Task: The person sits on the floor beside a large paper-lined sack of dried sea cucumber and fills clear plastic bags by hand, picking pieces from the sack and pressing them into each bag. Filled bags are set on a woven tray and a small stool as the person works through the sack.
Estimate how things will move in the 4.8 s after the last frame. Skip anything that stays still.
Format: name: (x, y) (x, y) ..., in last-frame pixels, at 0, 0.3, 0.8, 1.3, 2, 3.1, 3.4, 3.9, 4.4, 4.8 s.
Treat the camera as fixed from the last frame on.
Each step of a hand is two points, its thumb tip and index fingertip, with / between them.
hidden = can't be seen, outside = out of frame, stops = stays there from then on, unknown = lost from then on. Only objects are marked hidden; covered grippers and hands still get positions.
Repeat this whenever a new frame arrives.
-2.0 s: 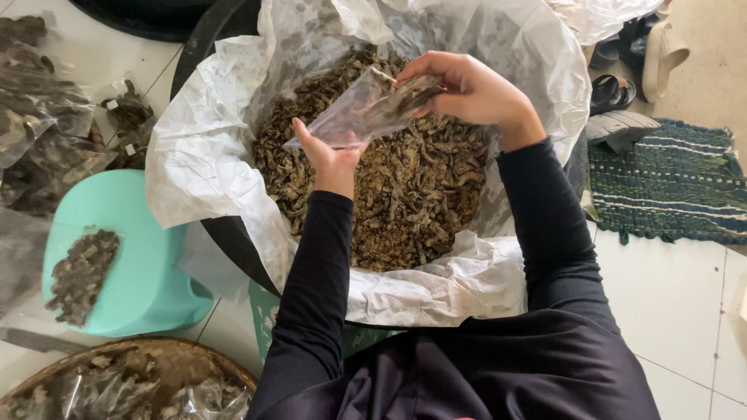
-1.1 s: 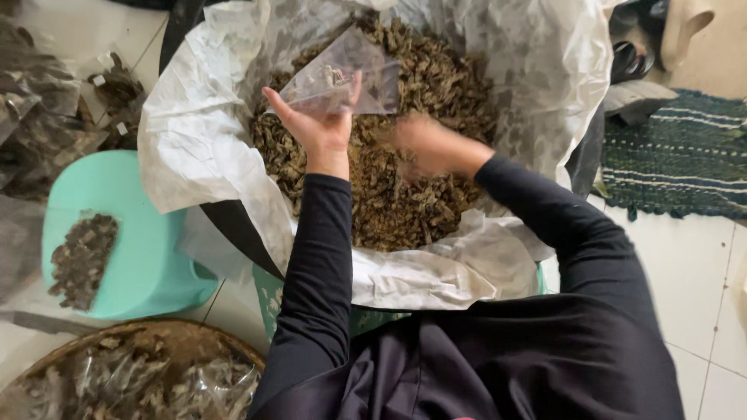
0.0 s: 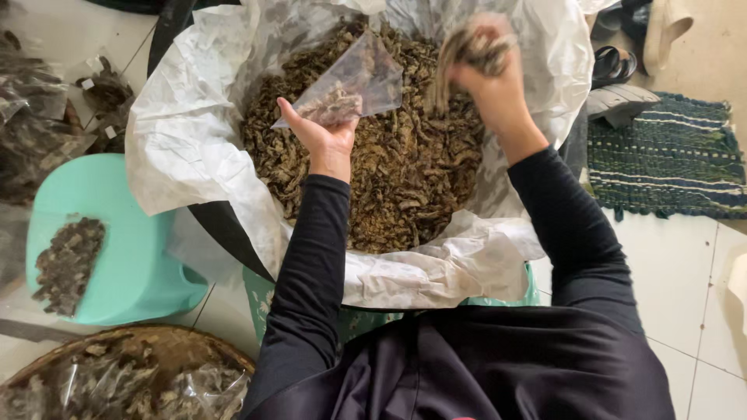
clear plastic bag of sea cucumber: (348, 85) (348, 88) (346, 85) (352, 86) (329, 82) (347, 93) (354, 94) (345, 89) (351, 98) (338, 94)
handful of dried sea cucumber: (476, 50) (420, 29) (389, 45) (397, 69) hidden hidden hidden hidden hidden hidden
left hand: (278, 101)/(313, 81) (280, 104)/(327, 82) (279, 112)/(318, 92) (282, 102)/(322, 82) (256, 111)/(294, 79) (279, 115)/(317, 79) (281, 111)/(318, 73) (292, 89)/(309, 74) (297, 84)/(321, 78) (283, 74)/(309, 68)
right hand: (452, 71)/(465, 41) (392, 34)/outside (399, 59)/(397, 24) (399, 92)/(405, 42) (425, 76)/(422, 58) (408, 99)/(413, 80) (404, 93)/(418, 81) (399, 113)/(400, 97) (407, 116)/(382, 116) (404, 117)/(412, 97)

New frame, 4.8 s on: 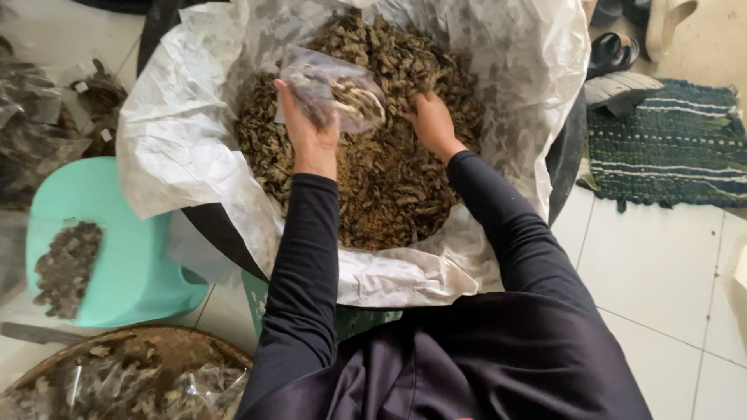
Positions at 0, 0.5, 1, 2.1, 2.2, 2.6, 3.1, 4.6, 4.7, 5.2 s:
clear plastic bag of sea cucumber: (331, 91) (333, 93) (332, 94) (334, 96) (335, 96) (333, 94) (327, 91) (340, 83) (347, 79) (328, 74)
left hand: (275, 72)/(301, 65) (280, 76)/(300, 71) (279, 78)/(297, 75) (284, 79)/(306, 72) (285, 79)/(305, 75) (280, 83)/(300, 76) (280, 76)/(292, 70) (293, 94)/(314, 80) (295, 88)/(320, 74) (310, 75)/(326, 64)
right hand: (400, 112)/(408, 91) (404, 105)/(413, 97) (404, 103)/(408, 83) (381, 127)/(377, 112) (381, 122)/(379, 112) (371, 146)/(372, 141) (393, 109)/(370, 96) (389, 95)/(387, 85) (389, 95)/(385, 78) (362, 113)/(361, 86)

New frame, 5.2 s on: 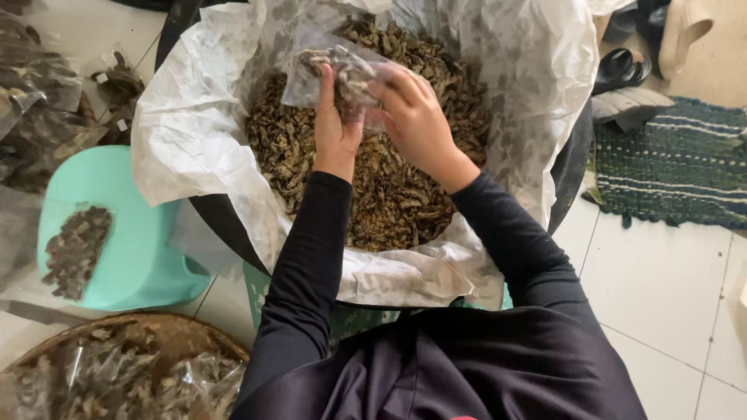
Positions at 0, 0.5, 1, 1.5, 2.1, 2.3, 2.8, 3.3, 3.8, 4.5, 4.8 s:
clear plastic bag of sea cucumber: (338, 76) (328, 71) (336, 75) (367, 84) (316, 86) (319, 86) (351, 95) outside (203, 397) outside outside
stack of empty clear plastic bags: (205, 238) (205, 238) (205, 238) (205, 238) (205, 238) (205, 238) (205, 238) (205, 238) (205, 238) (202, 216) (153, 272)
left hand: (321, 76)/(338, 66) (283, 76)/(323, 57) (300, 68)/(317, 55) (335, 79)/(360, 70) (283, 73)/(298, 61) (278, 79)/(302, 61) (337, 73)/(356, 70) outside (173, 416)/(180, 393) (236, 222)/(234, 219) (104, 290)/(103, 286)
right hand: (370, 115)/(371, 88) (366, 133)/(359, 90) (385, 116)/(362, 79) (388, 85)/(397, 76) (409, 178)/(388, 148) (393, 124)/(389, 114) (396, 118)/(368, 110) (399, 89)/(398, 70) (396, 108)/(389, 93) (382, 122)/(373, 106) (386, 114)/(377, 96)

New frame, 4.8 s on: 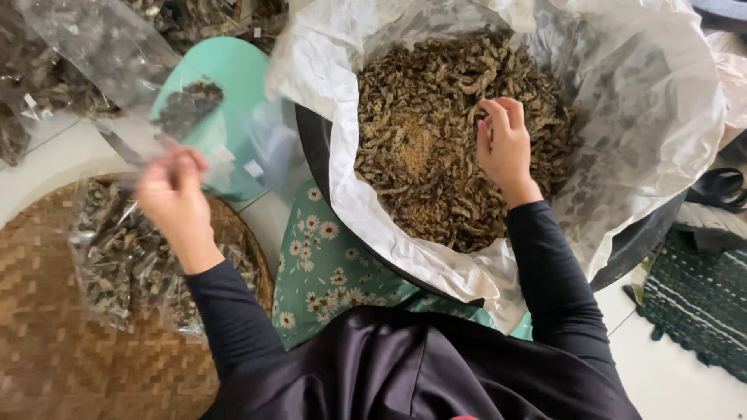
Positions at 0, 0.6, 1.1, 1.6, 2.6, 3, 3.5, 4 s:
clear plastic bag with white label: (233, 152) (407, 70) (535, 110) (521, 141) (467, 64) (586, 132) (411, 57) (445, 75)
stack of empty clear plastic bags: (243, 152) (409, 75) (390, 103) stops
left hand: (195, 150)/(196, 147) (384, 28)/(385, 14) (506, 99)/(485, 82) (519, 134)/(530, 154) (476, 89)/(471, 49) (543, 161)/(542, 119) (381, 23)/(367, 15) (409, 35)/(393, 35)
right hand: (483, 121)/(484, 101) (508, 112)/(514, 91) (608, 101)/(606, 89) (593, 94)/(585, 76) (499, 111)/(506, 76) (587, 89)/(643, 68) (480, 150)/(495, 134) (451, 200)/(476, 212)

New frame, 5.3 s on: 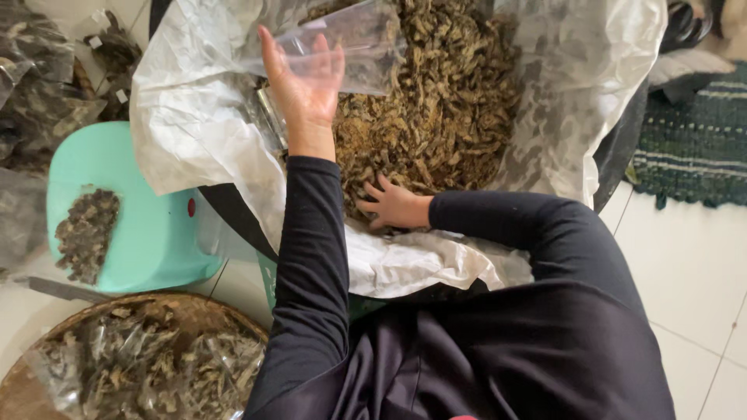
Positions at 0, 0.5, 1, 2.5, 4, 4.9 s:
clear plastic bag with white label: (333, 52) (361, 42) (382, 54) (298, 36) (356, 40) (356, 39)
handful of dried sea cucumber: (373, 208) (441, 137) outside hidden hidden hidden
left hand: (265, 43)/(281, 46) (287, 46)/(315, 50) (310, 67)/(343, 71) (239, 68)/(286, 24) (286, 75)/(331, 46) (279, 77)/(323, 46)
right hand: (391, 220)/(369, 231) (438, 149)/(422, 135) outside (378, 160)/(361, 122) (442, 145)/(423, 140) outside

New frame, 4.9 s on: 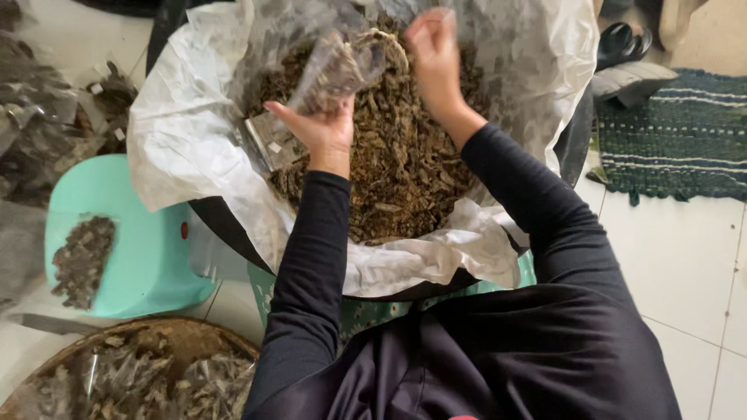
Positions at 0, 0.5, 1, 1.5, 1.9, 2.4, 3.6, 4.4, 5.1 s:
clear plastic bag with white label: (333, 70) (325, 76) (342, 86) (361, 91) (367, 87) (315, 78) (349, 88) (342, 83) (334, 91)
left hand: (265, 107)/(304, 79) (257, 109)/(298, 78) (271, 111)/(307, 100) (294, 115)/(334, 100) (296, 114)/(341, 91) (249, 113)/(302, 71) (274, 118)/(308, 94) (291, 100)/(311, 74) (277, 78)/(312, 48)
right hand: (416, 22)/(417, 17) (389, 213)/(365, 194) (400, 98)/(406, 78) (413, 61)/(413, 34) (403, 71)/(408, 48) (378, 166)/(411, 137) (433, 48)/(451, 41) (385, 99)/(396, 89) (392, 131)/(404, 126)

